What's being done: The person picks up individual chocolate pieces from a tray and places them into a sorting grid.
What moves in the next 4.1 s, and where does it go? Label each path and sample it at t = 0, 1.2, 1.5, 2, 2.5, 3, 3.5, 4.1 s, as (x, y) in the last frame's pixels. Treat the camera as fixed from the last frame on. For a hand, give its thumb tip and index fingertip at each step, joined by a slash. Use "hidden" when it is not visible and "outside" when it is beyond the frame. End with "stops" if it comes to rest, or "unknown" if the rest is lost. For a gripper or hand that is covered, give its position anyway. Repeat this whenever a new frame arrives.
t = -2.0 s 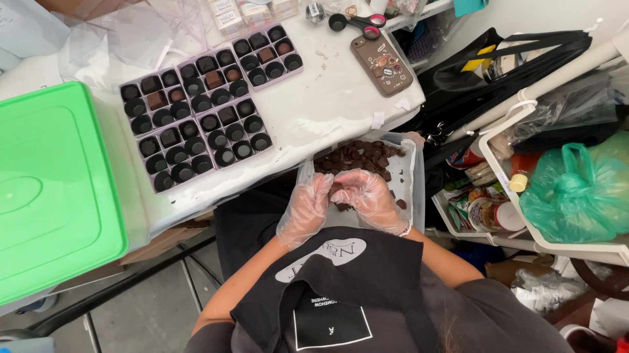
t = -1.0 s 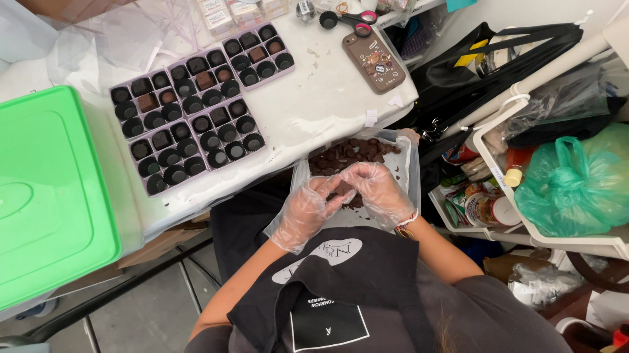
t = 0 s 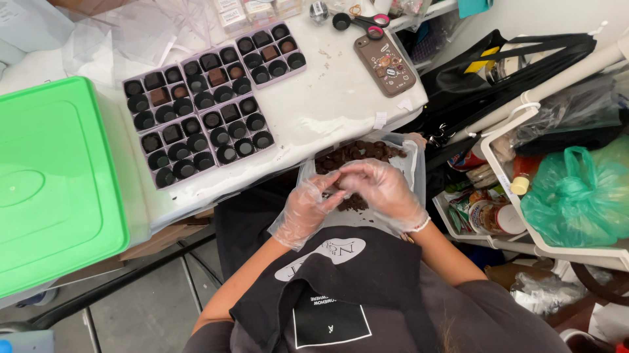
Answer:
square brown chocolate: (336, 183) (146, 114) (159, 116) (170, 149) (179, 148) (170, 145) stops
left hand: (346, 194)/(339, 176) (321, 190)/(323, 184) (321, 191)/(325, 185) (321, 191)/(324, 185) (325, 191)/(328, 184) (318, 197)/(325, 188) (320, 196)/(325, 185) (327, 182)/(332, 181)
right hand: (341, 180)/(337, 173) (142, 117)/(129, 112) (157, 124)/(137, 122) (171, 157)/(163, 151) (179, 156)/(169, 152) (160, 150)/(166, 153) (139, 149)/(153, 160) (370, 159)/(367, 158)

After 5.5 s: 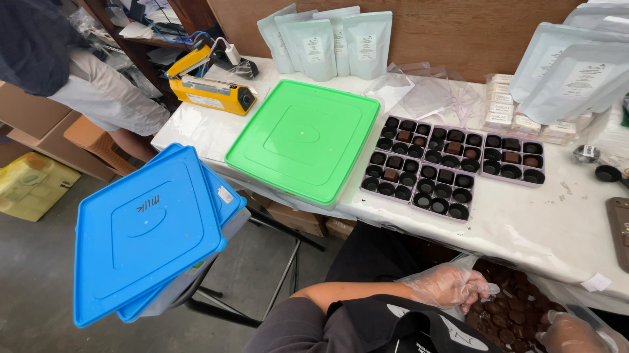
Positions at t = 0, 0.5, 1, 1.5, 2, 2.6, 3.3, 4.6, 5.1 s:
square brown chocolate: hidden hidden (563, 330) outside (568, 348) (521, 307) (507, 290) (503, 307) (509, 314)
left hand: (465, 298)/(483, 292) (474, 295)/(483, 292) (489, 286)/(497, 290) (503, 289)/(508, 296) (505, 290)/(508, 297) (514, 318)/(522, 297) (505, 297)/(507, 282) (511, 319)/(519, 299) (501, 313)/(530, 304)
right hand: outside/(587, 341) (575, 343)/(573, 327) (553, 341)/(559, 309) outside outside (528, 310)/(529, 295) (521, 285)/(512, 276) (518, 301)/(510, 297) (526, 306)/(518, 301)

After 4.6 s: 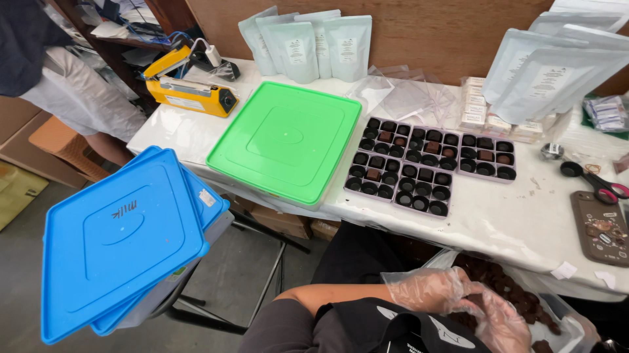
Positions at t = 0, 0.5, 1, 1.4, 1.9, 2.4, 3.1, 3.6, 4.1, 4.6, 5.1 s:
square brown chocolate: (474, 300) (478, 307) (481, 320) (479, 305) (488, 313) (484, 307) (489, 313) (479, 306) (484, 310) (483, 313) (480, 304)
left hand: (480, 311)/(487, 292) (472, 306)/(497, 296) (488, 314)/(499, 323) (491, 321)/(497, 303) (501, 302)/(507, 313) (482, 311)/(503, 303) (500, 304)/(506, 313) (481, 313)/(488, 295) (484, 318)/(497, 302) (484, 321)/(501, 308) (476, 314)/(489, 301)
right hand: (488, 294)/(480, 291) (494, 298)/(487, 294) (493, 316)/(482, 307) (493, 307)/(488, 301) (502, 307)/(493, 303) (495, 309)/(492, 301) (501, 308)/(492, 301) (492, 311)/(489, 303) (496, 305)/(492, 300) (503, 311)/(491, 303) (501, 315)/(494, 304)

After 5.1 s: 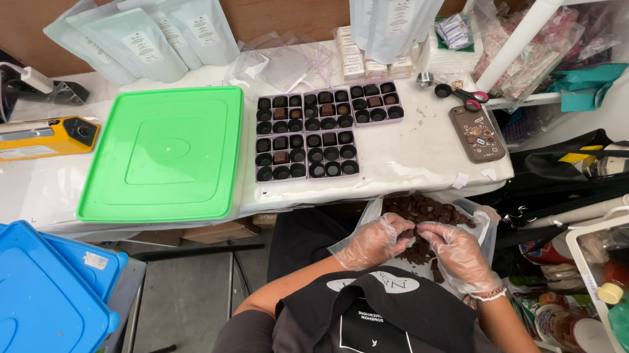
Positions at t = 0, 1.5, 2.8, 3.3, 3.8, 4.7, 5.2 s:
square brown chocolate: (409, 233) (343, 152) (328, 154) stops
left hand: (408, 243)/(414, 227) (401, 238)/(403, 232) (396, 232)/(399, 228) (395, 234)/(397, 229) (388, 214)/(394, 218) (372, 202)/(387, 202) (363, 198)/(379, 200)
right hand: (425, 236)/(418, 229) (348, 156)/(339, 144) (329, 154)/(323, 153) (353, 144)/(348, 136) (463, 217)/(458, 216) (420, 201)/(426, 194) (412, 211)/(406, 205)

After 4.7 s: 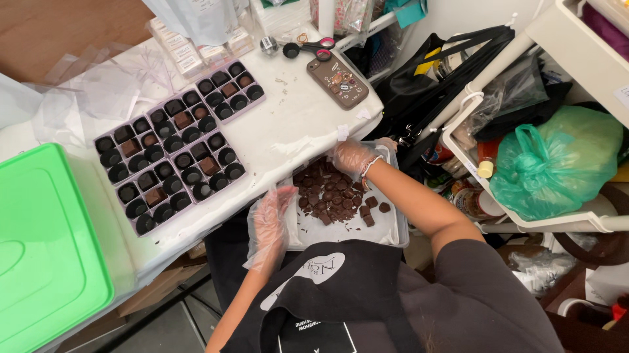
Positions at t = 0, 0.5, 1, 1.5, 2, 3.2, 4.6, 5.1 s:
square brown chocolate: hidden hidden hidden (373, 186) (363, 189) (319, 206) (315, 215) (376, 202)
left hand: (274, 191)/(289, 183) (265, 191)/(282, 184) (268, 192)/(284, 185) (274, 192)/(290, 185) (304, 196)/(312, 188) (331, 212)/(326, 192) (324, 216)/(325, 219) (302, 208)/(300, 205)
right hand: (330, 159)/(332, 150) (324, 174)/(317, 170) (323, 186)/(318, 180) (380, 196)/(375, 193) (366, 200)/(360, 195) (315, 218)/(308, 198) (320, 220)/(325, 224) (382, 197)/(372, 198)

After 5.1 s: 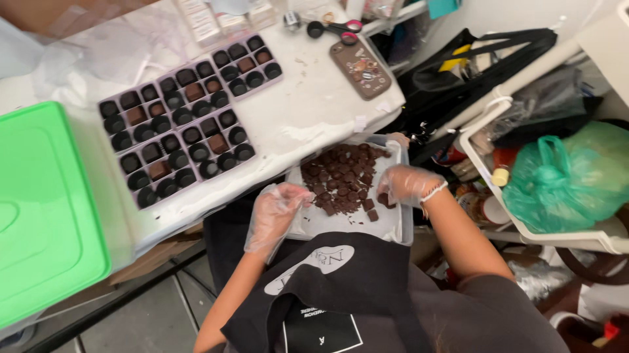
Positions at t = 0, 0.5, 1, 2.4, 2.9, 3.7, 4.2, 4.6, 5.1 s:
left hand: (311, 196)/(309, 193) (301, 190)/(308, 189) (309, 188)/(316, 187) (344, 193)/(336, 180) (345, 192)/(338, 183) (348, 186)/(342, 169) (347, 189)/(343, 173) (343, 188)/(339, 169) (339, 188)/(328, 165)
right hand: (389, 193)/(379, 192) (379, 150)/(377, 153) (361, 148)/(363, 150) (341, 192)/(340, 176) (349, 179)/(345, 179) (341, 177)/(339, 172) stops

